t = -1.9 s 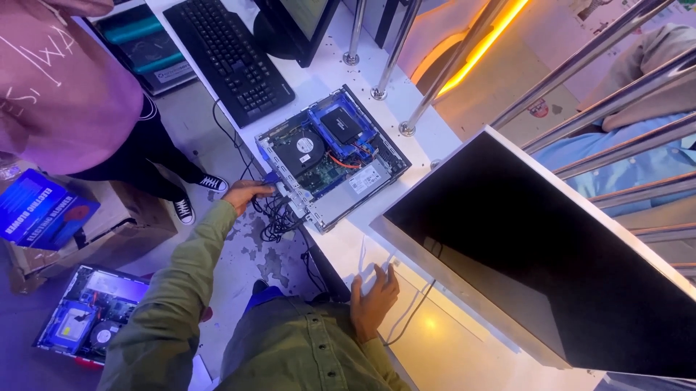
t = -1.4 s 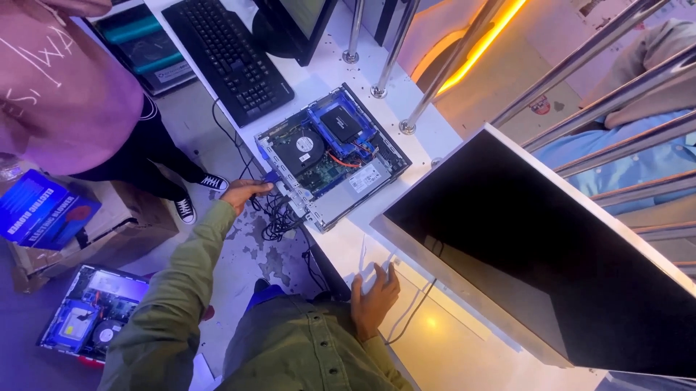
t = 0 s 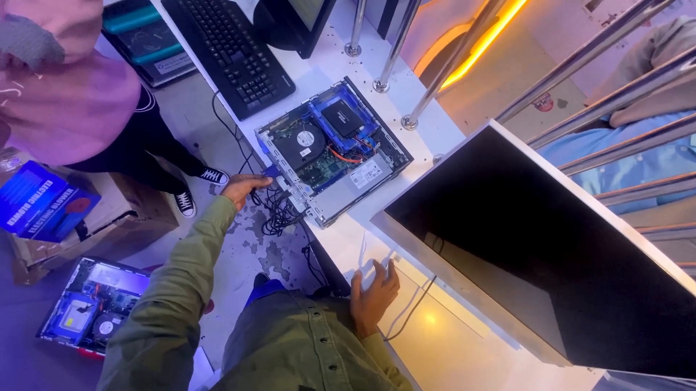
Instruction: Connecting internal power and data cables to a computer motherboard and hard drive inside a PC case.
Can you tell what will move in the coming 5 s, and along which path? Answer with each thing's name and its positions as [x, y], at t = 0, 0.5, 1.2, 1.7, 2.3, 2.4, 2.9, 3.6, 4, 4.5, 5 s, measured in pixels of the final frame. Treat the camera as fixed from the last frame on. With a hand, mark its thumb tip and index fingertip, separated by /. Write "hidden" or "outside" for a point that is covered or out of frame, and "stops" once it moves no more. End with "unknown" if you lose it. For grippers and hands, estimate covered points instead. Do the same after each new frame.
left hand: [272, 180]/[267, 179] [277, 185]/[272, 181] [272, 178]/[271, 181] [273, 182]/[272, 180] [271, 180]/[271, 180] [272, 180]/[271, 179] [272, 182]/[270, 178] [271, 181]/[268, 179] [272, 179]/[269, 180] [264, 173]/[260, 175] [262, 170]/[263, 172]

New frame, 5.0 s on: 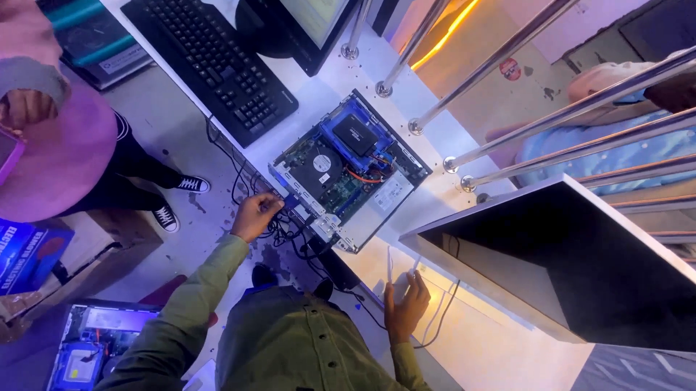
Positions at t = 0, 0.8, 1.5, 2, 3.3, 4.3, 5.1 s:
left hand: [283, 202]/[282, 203] [278, 200]/[281, 207] [281, 203]/[281, 199] [290, 203]/[287, 193] [296, 196]/[294, 162] [265, 233]/[254, 157] [252, 241]/[251, 175]

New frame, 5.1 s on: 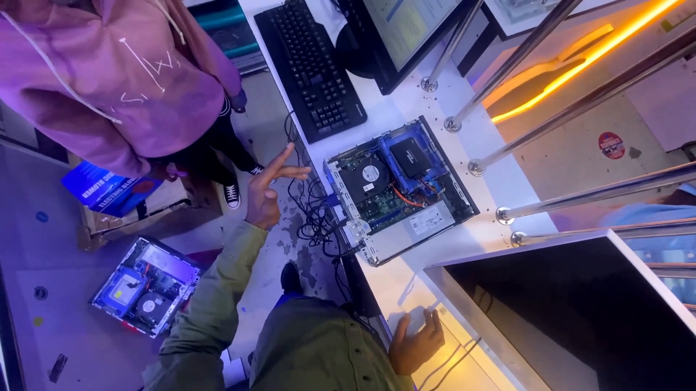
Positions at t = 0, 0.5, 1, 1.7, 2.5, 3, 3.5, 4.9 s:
white wired computer mouse: [415, 323] [415, 321] [413, 313] [416, 319] [415, 316] stops
left hand: [269, 194]/[291, 145] [268, 188]/[316, 140] [289, 154]/[325, 146] [290, 138]/[325, 101] [301, 186]/[303, 114] [353, 134]/[356, 91] [348, 133]/[360, 116] [324, 162]/[342, 157]

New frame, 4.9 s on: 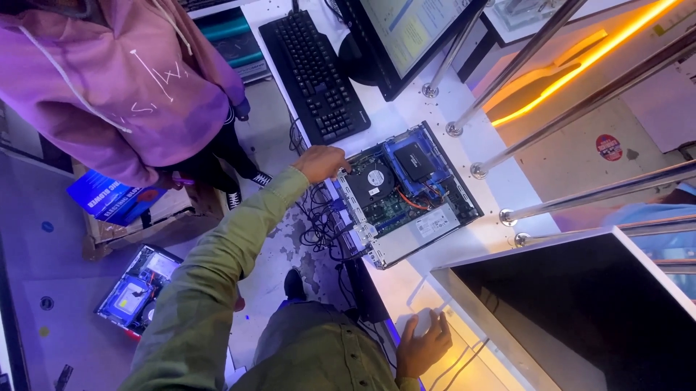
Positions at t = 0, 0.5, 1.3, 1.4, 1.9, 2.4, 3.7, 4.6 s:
left hand: [334, 174]/[350, 169] [330, 173]/[349, 172] [341, 171]/[361, 161] [354, 167]/[370, 149] [340, 149]/[365, 128] [328, 165]/[357, 147] [366, 222]/[386, 197] [288, 279]/[266, 203]

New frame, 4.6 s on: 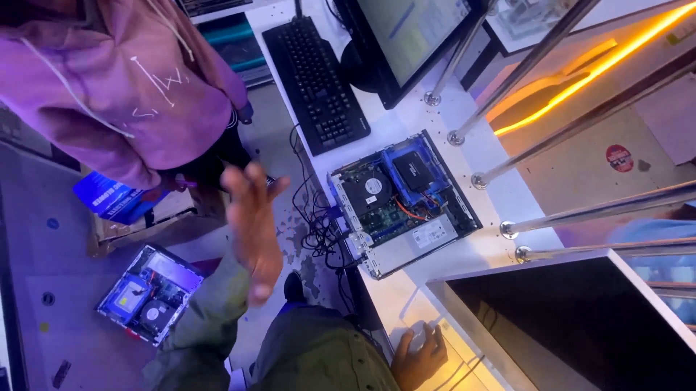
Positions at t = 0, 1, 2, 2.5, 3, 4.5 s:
left hand: [264, 281]/[242, 203] [230, 211]/[171, 157] [228, 222]/[181, 165] [240, 221]/[205, 168] [316, 252]/[292, 252] [310, 271]/[285, 236]

